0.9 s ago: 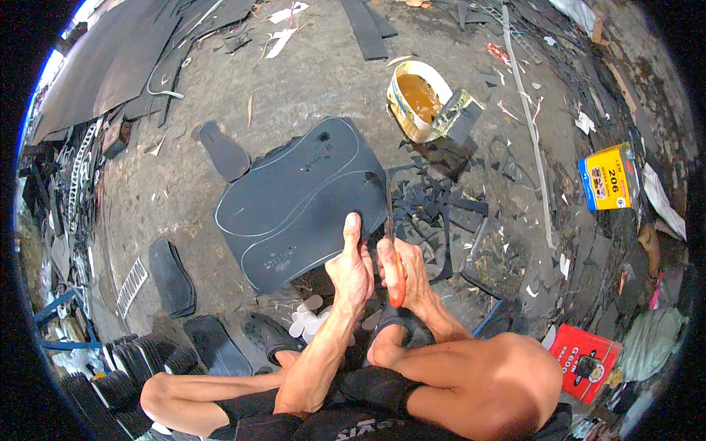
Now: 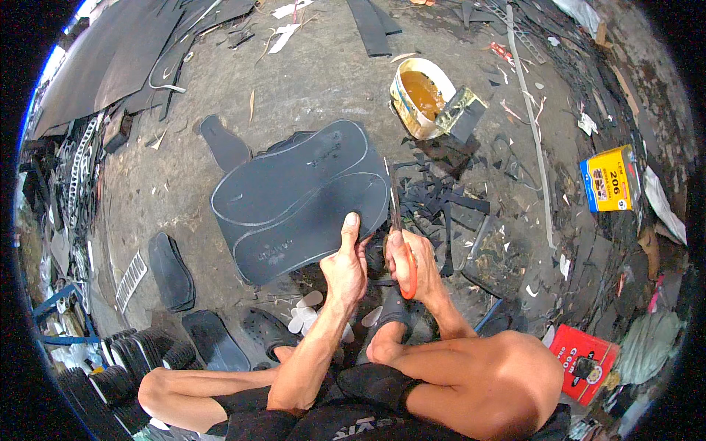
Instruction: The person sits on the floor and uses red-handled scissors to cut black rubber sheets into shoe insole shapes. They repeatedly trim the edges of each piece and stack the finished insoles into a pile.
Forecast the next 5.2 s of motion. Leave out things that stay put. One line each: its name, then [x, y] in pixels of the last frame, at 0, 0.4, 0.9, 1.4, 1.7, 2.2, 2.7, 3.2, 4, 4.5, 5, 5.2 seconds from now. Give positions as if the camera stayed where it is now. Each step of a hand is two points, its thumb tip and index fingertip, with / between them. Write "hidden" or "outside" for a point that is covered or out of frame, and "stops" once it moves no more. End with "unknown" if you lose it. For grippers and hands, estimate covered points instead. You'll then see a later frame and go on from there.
red-handled scissors: [400, 243] [404, 240] [430, 239] [455, 232] [469, 249] [474, 249] stops
black rubber sheet with insole outlines: [300, 203] [302, 200] [338, 202] [335, 202] [219, 197] [330, 190] [325, 194] [321, 193] [316, 220] hidden hidden hidden
stack of black rubber sheets: hidden hidden [319, 196] [319, 196] [319, 196] [319, 196] [316, 200] [315, 200] [306, 231] [324, 242] [288, 225] [248, 202]
left hand: [350, 217]/[351, 215] [353, 224]/[349, 219] [373, 240]/[365, 231] [356, 237]/[352, 232] [245, 222]/[242, 218] [303, 225]/[273, 237] [301, 222]/[272, 235] [297, 217]/[271, 239] [304, 230]/[301, 231] [330, 275]/[321, 247] [320, 252]/[293, 228] [282, 251]/[258, 230]
right hand: [394, 232]/[394, 253] [398, 228]/[398, 257] [424, 218]/[410, 244] [446, 225]/[446, 250] [467, 252]/[481, 243] [354, 166]/[371, 137] [398, 199]/[399, 180] [412, 198]/[419, 193] [342, 215]/[349, 197] [403, 260]/[390, 227] [352, 242]/[349, 190] [332, 224]/[315, 157]

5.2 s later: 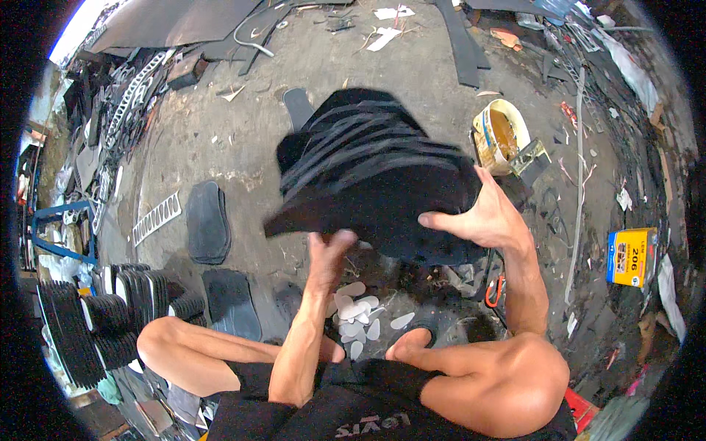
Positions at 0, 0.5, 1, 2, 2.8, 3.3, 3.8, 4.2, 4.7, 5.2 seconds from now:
stack of black rubber sheets: [373, 179] [340, 202] [330, 205] [325, 209] [322, 247] [351, 231] [350, 243] [347, 241] [347, 251] [348, 230]
left hand: [350, 235]/[324, 210] [332, 223]/[286, 181] [323, 230]/[287, 187] [333, 243]/[310, 206] [316, 259]/[307, 225] [332, 255]/[318, 215] [315, 259]/[310, 219] [309, 250]/[308, 224] [319, 247]/[314, 216] [317, 251]/[317, 222]
right hand: [425, 222]/[424, 160] [372, 225]/[369, 175] [382, 219]/[369, 171] [357, 217]/[330, 184] [396, 251]/[380, 205] [393, 239]/[409, 192] [405, 258]/[401, 209] [399, 252]/[394, 209] stops

